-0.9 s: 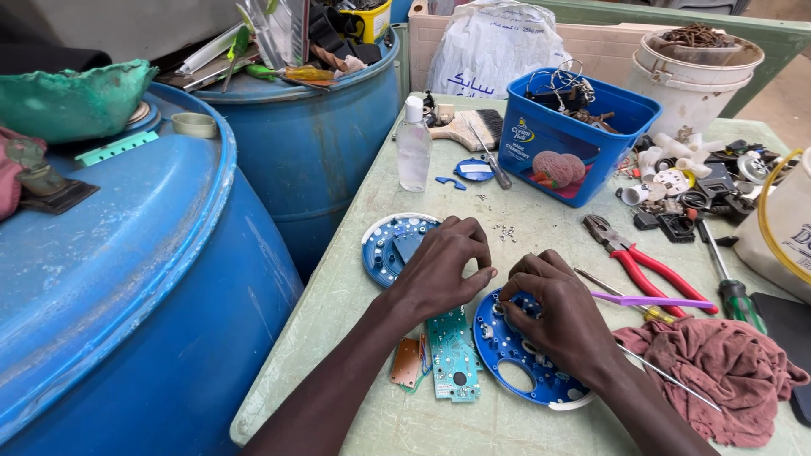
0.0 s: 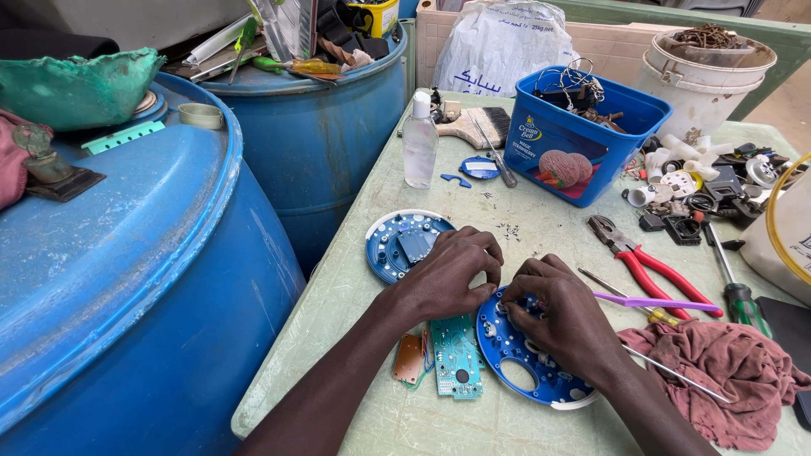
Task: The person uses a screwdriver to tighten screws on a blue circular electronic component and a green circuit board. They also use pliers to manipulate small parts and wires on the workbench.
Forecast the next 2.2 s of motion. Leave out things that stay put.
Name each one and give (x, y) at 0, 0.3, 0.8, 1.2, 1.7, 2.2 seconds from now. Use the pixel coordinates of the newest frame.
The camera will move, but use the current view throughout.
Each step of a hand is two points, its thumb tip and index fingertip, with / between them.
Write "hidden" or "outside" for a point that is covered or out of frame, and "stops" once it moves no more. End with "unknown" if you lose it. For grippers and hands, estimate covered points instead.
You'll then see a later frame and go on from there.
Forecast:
right hand: (502, 308)/(500, 305) (503, 311)/(504, 312) (512, 304)/(503, 301) (519, 308)/(499, 306) (528, 303)/(506, 303) (485, 334)/(494, 330)

